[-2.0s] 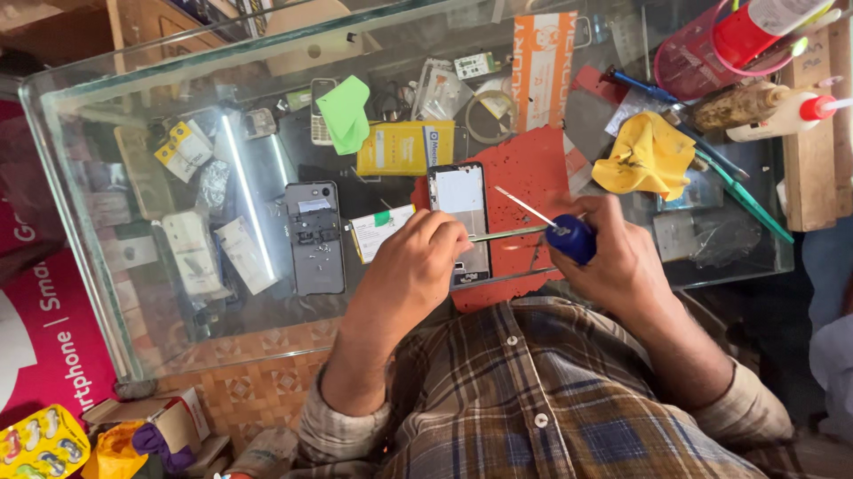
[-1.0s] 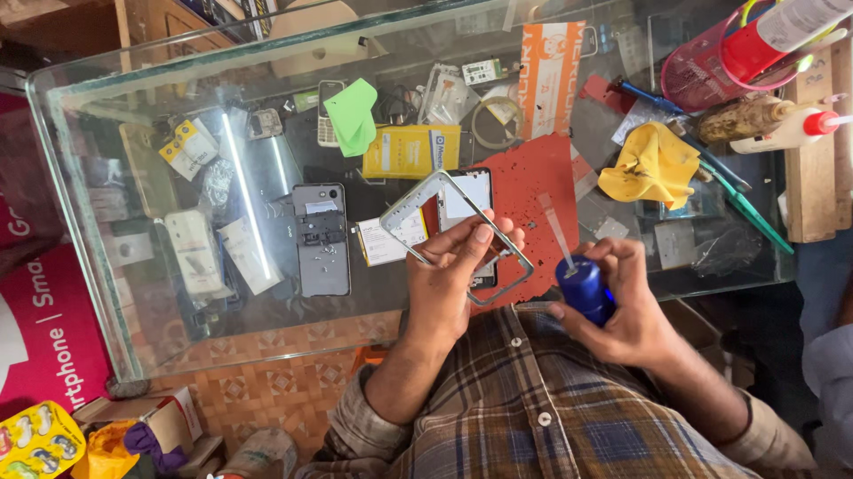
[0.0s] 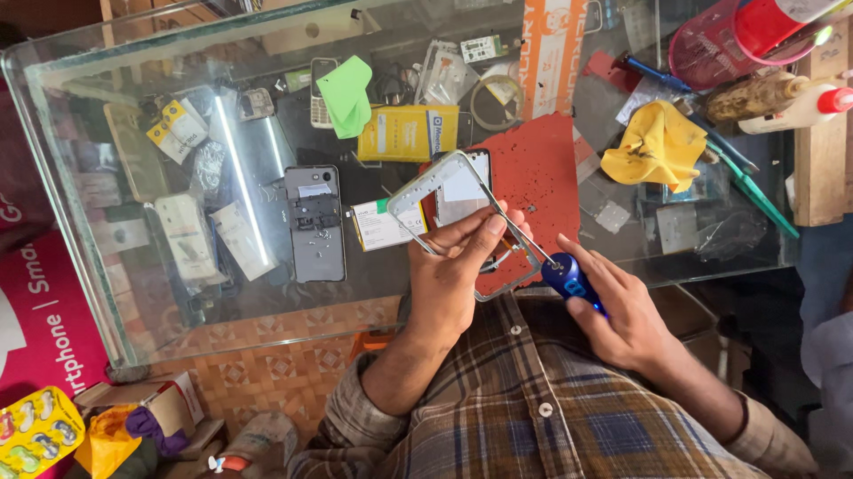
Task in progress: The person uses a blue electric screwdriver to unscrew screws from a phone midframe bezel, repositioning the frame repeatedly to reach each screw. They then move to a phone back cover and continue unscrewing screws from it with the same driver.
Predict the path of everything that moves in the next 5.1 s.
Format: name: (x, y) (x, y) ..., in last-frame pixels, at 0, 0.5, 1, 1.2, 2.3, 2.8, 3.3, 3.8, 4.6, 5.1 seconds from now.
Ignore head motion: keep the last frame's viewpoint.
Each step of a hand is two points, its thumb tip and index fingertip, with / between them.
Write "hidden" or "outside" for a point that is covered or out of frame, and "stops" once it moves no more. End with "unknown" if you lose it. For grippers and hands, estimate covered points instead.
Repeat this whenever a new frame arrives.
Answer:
blue electric screwdriver: (569, 279) (568, 275) (569, 274) (568, 274) (587, 268) (601, 266) (592, 250) (583, 276) (578, 278) (584, 265)
silver phone midframe bezel: (464, 226) (463, 226) (465, 227) (467, 230) (458, 238) (464, 237) (473, 248) (467, 244) (470, 246) (481, 257)
left hand: (494, 225)/(504, 208) (494, 223)/(503, 206) (499, 225)/(508, 210) (501, 227)/(510, 212) (494, 234)/(503, 214) (502, 233)/(511, 219) (512, 246)/(519, 227) (505, 239)/(512, 222) (506, 243)/(508, 222) (527, 256)/(537, 248)
right hand: (573, 300)/(566, 238) (574, 296)/(568, 236) (576, 290)/(571, 235) (574, 290)/(570, 236) (592, 283)/(595, 232) (604, 277)/(606, 228) (602, 273)/(605, 221) (586, 290)/(593, 241) (583, 292)/(588, 247) (585, 284)/(598, 234)

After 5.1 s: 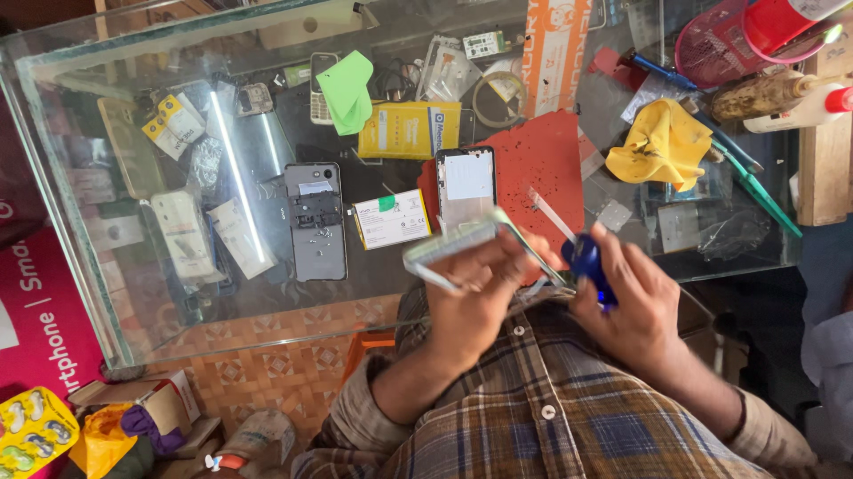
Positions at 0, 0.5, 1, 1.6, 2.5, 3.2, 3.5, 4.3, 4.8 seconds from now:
blue electric screwdriver: (588, 263) (577, 275) (573, 276) (570, 283) (568, 282) (570, 277) (579, 278) (599, 268) (600, 264)
silver phone midframe bezel: (485, 255) (476, 245) (475, 246) (471, 249) (468, 245) (477, 246) (479, 241) (478, 266) (481, 268)
left hand: (531, 255)/(542, 247) (513, 238)/(510, 202) (514, 244)/(512, 216) (518, 249)/(515, 218) (517, 246)/(510, 215) (523, 245)/(517, 219) (523, 242)/(519, 205) (495, 288)/(521, 201) (499, 298)/(524, 204)
right hand: (588, 282)/(602, 232) (581, 288)/(589, 239) (577, 290)/(585, 243) (579, 297)/(583, 248) (577, 296)/(580, 243) (578, 289)/(584, 241) (583, 291)/(588, 235) (617, 285)/(607, 229) (612, 282)/(609, 226)

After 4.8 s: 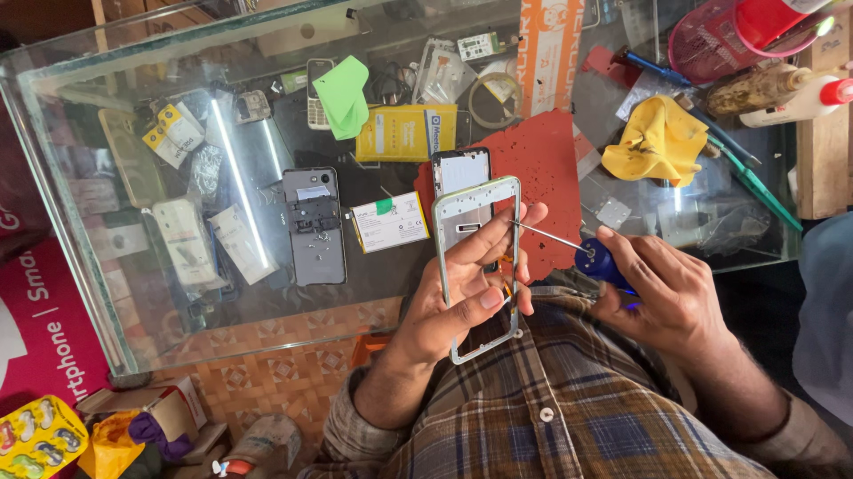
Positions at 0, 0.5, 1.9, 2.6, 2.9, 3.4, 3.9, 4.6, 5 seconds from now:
blue electric screwdriver: (598, 262) (597, 260) (568, 260) (546, 257) (536, 257) (487, 273) (441, 279) (422, 268) (419, 263)
silver phone midframe bezel: (478, 269) (479, 270) (473, 245) (456, 231) (441, 235) (397, 243) (358, 252) (344, 246) (340, 252)
left hand: (497, 298)/(520, 204) (498, 295)/(523, 205) (461, 229)/(498, 185) (474, 207)/(478, 187) (464, 205)/(468, 187) (415, 220)/(421, 199) (369, 224)/(377, 205) (355, 224)/(360, 200) (334, 232)/(355, 197)
right hand: (612, 280)/(607, 224) (610, 277)/(607, 222) (569, 280)/(574, 215) (543, 274)/(551, 220) (532, 276)/(536, 220) (486, 290)/(485, 238) (442, 294)/(438, 244) (423, 284)/(418, 236) (419, 279)/(417, 230)

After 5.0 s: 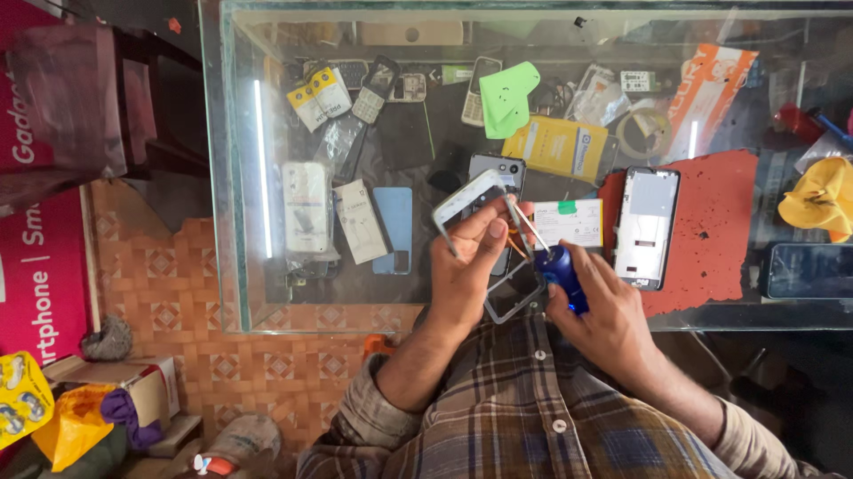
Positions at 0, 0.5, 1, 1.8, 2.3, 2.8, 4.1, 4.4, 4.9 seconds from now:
blue electric screwdriver: (558, 273) (562, 264) (555, 268) (502, 299) (497, 305) (468, 312) (304, 290) (313, 291) (330, 286)
silver phone midframe bezel: (489, 246) (476, 252) (502, 270) (476, 283) (468, 291) (433, 302) (274, 277) (284, 277) (307, 272)
red work mat: (688, 233) (688, 233) (688, 233) (688, 233) (688, 233) (688, 233) (498, 209) (472, 205) (472, 205)
opened phone display chassis: (645, 228) (645, 228) (645, 228) (645, 228) (645, 228) (645, 228) (457, 201) (427, 193) (427, 193)
left hand: (498, 225)/(511, 196) (419, 217)/(464, 166) (521, 244)/(501, 193) (488, 243)/(477, 208) (473, 251)/(458, 217) (430, 263)/(411, 230) (276, 240)/(268, 209) (283, 238)/(278, 209) (306, 236)/(298, 206)
right hand: (552, 289)/(565, 239) (556, 283)/(564, 231) (542, 287)/(559, 229) (770, 294)/(793, 246) (766, 284)/(790, 228) (724, 264)/(773, 255) (494, 236)/(568, 200) (397, 237)/(397, 202) (370, 240)/(353, 216)

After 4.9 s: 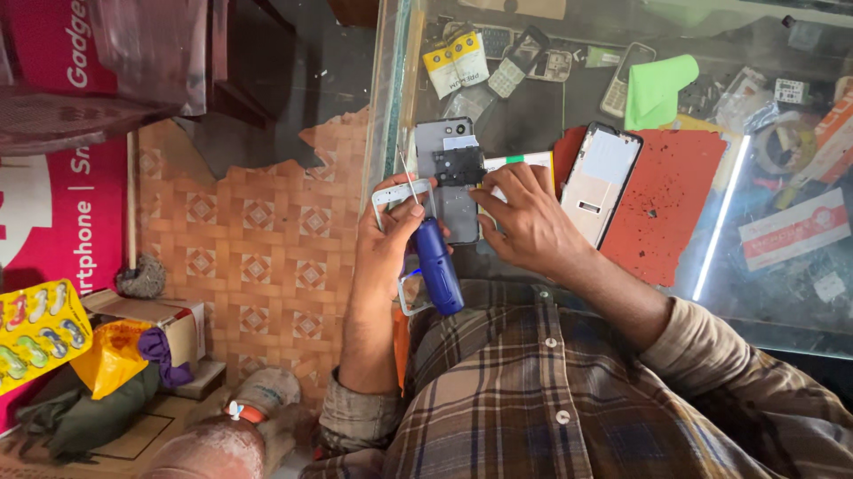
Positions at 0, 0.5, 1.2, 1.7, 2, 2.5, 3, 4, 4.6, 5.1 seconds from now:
blue electric screwdriver: (436, 263) (435, 263) (435, 263) (480, 268) (547, 250) (606, 318) (598, 313) (602, 276) (625, 268) (664, 268)
silver phone midframe bezel: (414, 246) (414, 246) (412, 246) (449, 258) (483, 249) (477, 227) (473, 224) (519, 254) (533, 261) (520, 191)
left hand: (421, 209)/(411, 177) (418, 207)/(411, 177) (416, 207)/(408, 175) (454, 223)/(439, 182) (419, 202)/(457, 165) (382, 183)/(450, 133) (372, 185)/(444, 128) (449, 198)/(527, 165) (482, 204)/(552, 177) (525, 212)/(511, 145)
right hand: (484, 223)/(472, 195) (487, 199)/(487, 185) (471, 205)/(463, 195) (478, 310)/(494, 230) (532, 276)/(536, 232) (576, 323)/(604, 281) (590, 331)/(593, 277) (600, 292)/(619, 238) (618, 281)/(638, 230) (645, 269)/(656, 227)

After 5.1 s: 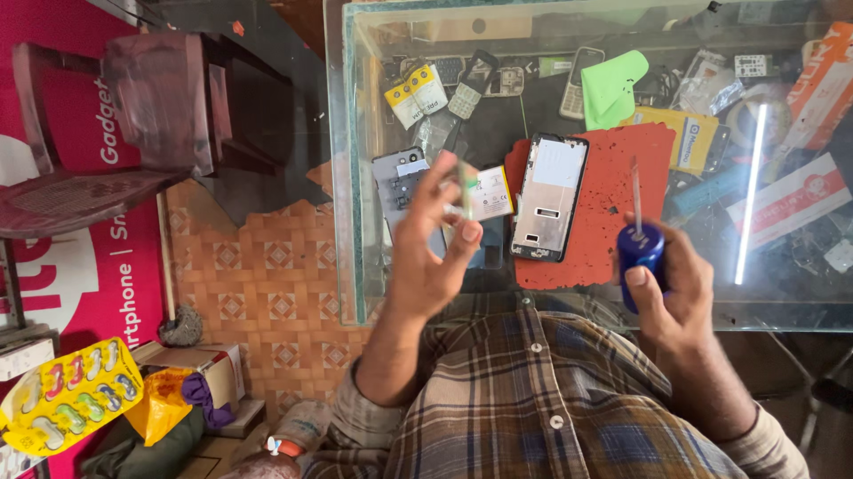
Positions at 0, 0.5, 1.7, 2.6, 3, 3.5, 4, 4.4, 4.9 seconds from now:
blue electric screwdriver: (641, 258) (609, 241) (571, 250) (560, 224) (513, 167) (495, 168) (509, 176) (592, 212) (586, 225)
silver phone midframe bezel: (465, 206) (452, 99) (459, 102) stops
white and yellow phone battery: (481, 194) (481, 194) (477, 185) (495, 246) (499, 207) (489, 198) stops
black motherboard cover plate: (408, 184) (408, 184) (408, 184) (408, 184) (423, 182) (410, 174) (449, 191) stops
left hand: (473, 225)/(461, 163) (523, 131)/(507, 53) (481, 176)/(484, 150) (477, 262)/(472, 245) (419, 204)/(402, 162) (408, 190)/(394, 189) (466, 209)/(441, 218) (450, 234)/(370, 220) (428, 251)/(360, 232)
right hand: (622, 262)/(628, 219) (583, 250)/(612, 223) (550, 260)/(574, 233) (520, 239)/(539, 211) (507, 189)/(514, 151) (487, 188)/(500, 152) (502, 191)/(512, 155) (565, 218)/(583, 190) (561, 234)/(581, 210)

